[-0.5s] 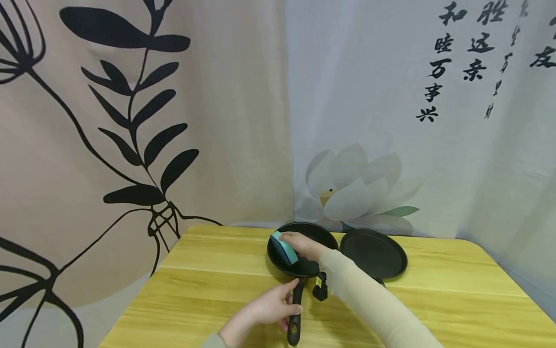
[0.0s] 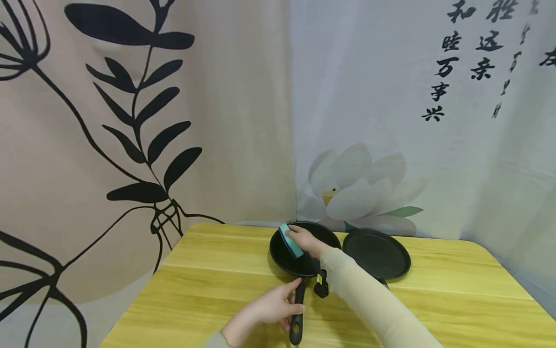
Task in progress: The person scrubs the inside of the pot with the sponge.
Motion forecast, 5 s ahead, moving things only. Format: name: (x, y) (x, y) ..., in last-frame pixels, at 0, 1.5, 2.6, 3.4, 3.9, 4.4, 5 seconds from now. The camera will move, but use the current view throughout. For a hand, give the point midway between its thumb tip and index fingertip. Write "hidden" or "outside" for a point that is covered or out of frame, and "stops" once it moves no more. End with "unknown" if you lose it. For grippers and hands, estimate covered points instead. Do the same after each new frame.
teal sponge with dark scouring side: (290, 242) (307, 243) (312, 247) (314, 248) (314, 249) (315, 249) (314, 253)
right hand: (282, 229) (294, 241) (300, 247) (300, 247) (300, 247) (301, 248) (301, 252)

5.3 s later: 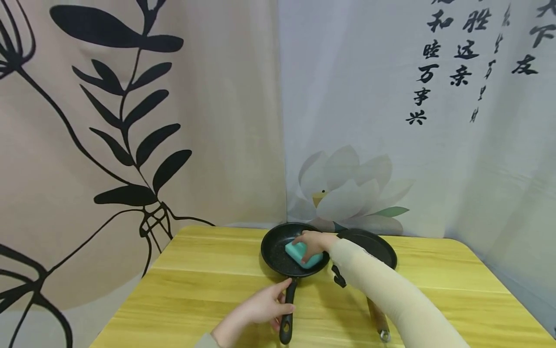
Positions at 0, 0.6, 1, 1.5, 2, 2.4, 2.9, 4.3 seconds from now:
teal sponge with dark scouring side: (303, 253) (302, 258) (299, 260) (292, 260) (286, 259) (286, 258) (285, 254) (290, 247)
right hand: (291, 254) (290, 259) (288, 261) (280, 262) (274, 260) (272, 258) (272, 254) (278, 245)

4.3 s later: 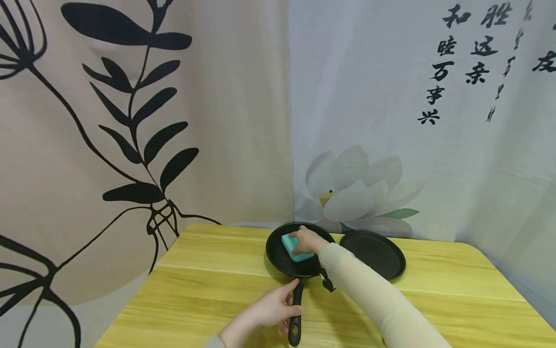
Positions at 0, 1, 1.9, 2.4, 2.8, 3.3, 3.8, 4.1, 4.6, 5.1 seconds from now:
teal sponge with dark scouring side: (296, 247) (305, 249) (308, 254) (306, 258) (305, 258) (305, 257) (307, 250) (313, 240) (334, 224) (362, 218)
right hand: (284, 246) (293, 247) (296, 254) (293, 257) (291, 257) (293, 257) (296, 248) (302, 238) (323, 221) (351, 214)

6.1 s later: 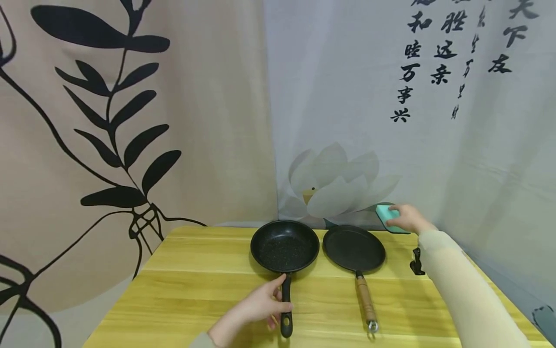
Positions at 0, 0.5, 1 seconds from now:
teal sponge with dark scouring side: (392, 218) (402, 232) (401, 242)
right hand: (381, 215) (393, 230) (394, 240)

